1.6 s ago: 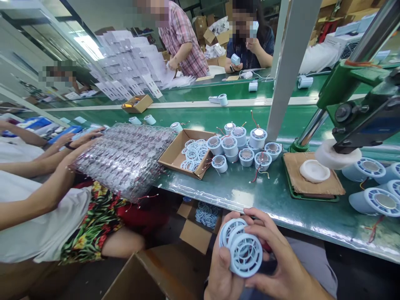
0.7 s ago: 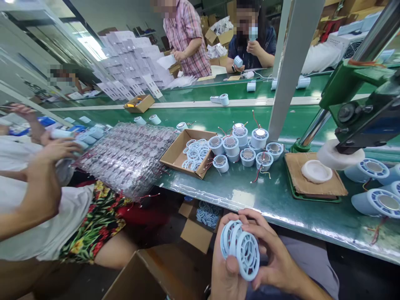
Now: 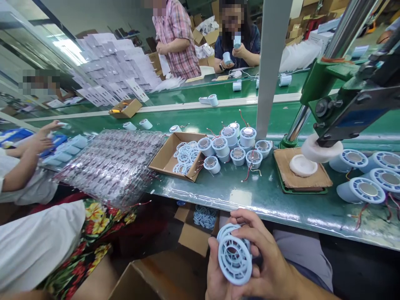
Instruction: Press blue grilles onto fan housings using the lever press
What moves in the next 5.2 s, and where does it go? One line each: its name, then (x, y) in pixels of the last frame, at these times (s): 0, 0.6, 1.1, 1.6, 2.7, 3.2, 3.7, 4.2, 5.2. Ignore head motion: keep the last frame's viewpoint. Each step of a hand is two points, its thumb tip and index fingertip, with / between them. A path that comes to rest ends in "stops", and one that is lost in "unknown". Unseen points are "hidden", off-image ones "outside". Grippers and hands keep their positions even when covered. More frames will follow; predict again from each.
stack of light blue grilles: (234, 253) (233, 250) (229, 244) (212, 236) (235, 241) (237, 240) (235, 246) (238, 252) (238, 249)
left hand: (216, 235)/(239, 233) (211, 244)/(227, 224) (210, 234)/(223, 220) (197, 227)/(207, 216) (217, 223)/(238, 215) (220, 222)/(237, 214) (216, 227)/(236, 221) (228, 247)/(243, 227) (226, 251)/(239, 224)
right hand: outside/(232, 235) (237, 298)/(232, 232) (229, 276)/(227, 226) (231, 193)/(231, 177) (234, 273)/(234, 222) (235, 274)/(233, 223) (244, 273)/(232, 230) (248, 249)/(239, 243) (244, 242)/(245, 248)

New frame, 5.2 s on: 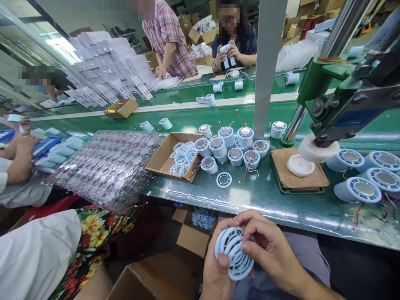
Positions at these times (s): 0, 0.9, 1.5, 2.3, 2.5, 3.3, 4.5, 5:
stack of light blue grilles: (234, 253) (235, 242) (235, 252) (240, 251) (240, 253) (241, 255) hidden hidden
left hand: (222, 255)/(237, 226) (216, 229)/(228, 217) (227, 251)/(232, 228) unknown
right hand: (241, 245)/(242, 251) (237, 281)/(230, 225) (249, 285)/(237, 227) (238, 242)/(238, 240) (240, 230)/(238, 239) (243, 230)/(240, 244) (266, 232)/(270, 244) unknown

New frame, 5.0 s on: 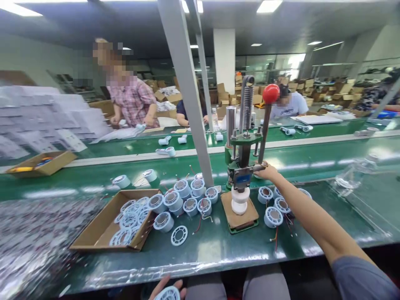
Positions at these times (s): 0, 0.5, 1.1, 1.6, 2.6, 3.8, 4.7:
stack of light blue grilles: hidden outside outside (172, 292) (185, 274) (181, 267) (179, 275)
light blue fan housing: hidden (243, 249) (148, 239) stops

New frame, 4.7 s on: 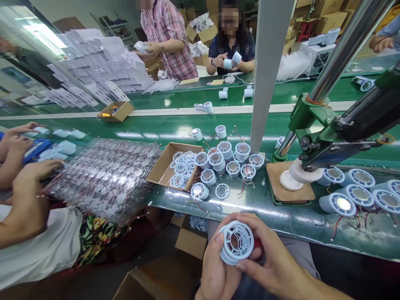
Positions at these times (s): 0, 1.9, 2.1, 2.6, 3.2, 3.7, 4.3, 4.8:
stack of light blue grilles: (236, 242) (210, 240) (217, 232) (221, 248) (235, 250) (241, 258) (240, 263) (231, 258)
light blue fan housing: (281, 142) (381, 181) (280, 226) (260, 187) stops
left hand: (225, 229)/(235, 217) (207, 229)/(213, 219) (211, 223)/(219, 214) (213, 234)/(227, 222) (215, 236)/(236, 219) (220, 250)/(240, 222) (238, 283)/(241, 228) (226, 266)/(232, 228)
right hand: (239, 261)/(235, 220) (356, 197)/(342, 185) (285, 229)/(270, 214) (257, 234)/(251, 215) (241, 265)/(241, 229) (244, 275)/(243, 232) (246, 279)/(245, 235) (238, 271)/(233, 234)

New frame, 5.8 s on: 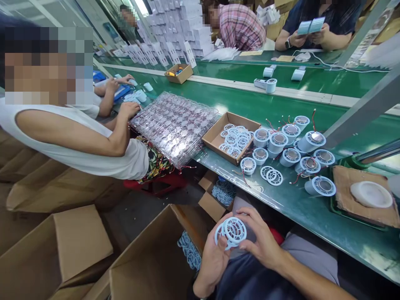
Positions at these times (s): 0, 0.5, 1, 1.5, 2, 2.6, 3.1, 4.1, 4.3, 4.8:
stack of light blue grilles: (230, 232) (197, 231) (256, 224) (286, 228) (293, 230) (309, 241) (301, 234) (288, 229) stops
light blue round grille: (236, 230) (221, 195) hidden hidden hidden hidden hidden hidden hidden hidden
left hand: (223, 235)/(230, 216) (192, 225)/(200, 215) (244, 213)/(256, 204) (270, 214)/(282, 207) (275, 214)/(294, 204) (289, 227)/(307, 213) (294, 224)/(296, 204) (283, 219)/(291, 211) (283, 221)/(290, 212) (282, 219)/(285, 207)
right hand: (239, 251)/(231, 219) (224, 207)/(221, 192) (260, 236)/(252, 222) (307, 217)/(292, 212) (293, 251)/(304, 210) (315, 271)/(317, 221) (299, 251)/(303, 214) (287, 243)/(285, 210) (294, 246)/(288, 211) (287, 244)/(287, 213)

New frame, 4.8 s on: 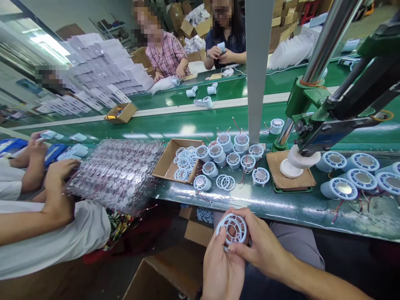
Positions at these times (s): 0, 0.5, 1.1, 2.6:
stack of light blue grilles: (231, 232) (230, 232) (230, 229) (237, 247)
left hand: (225, 224)/(227, 210) (226, 225)/(227, 210) (225, 223)/(227, 207) (241, 255)/(242, 219)
right hand: (233, 246)/(227, 216) (238, 243)/(226, 215) (239, 243)/(227, 215) (247, 262)/(235, 225)

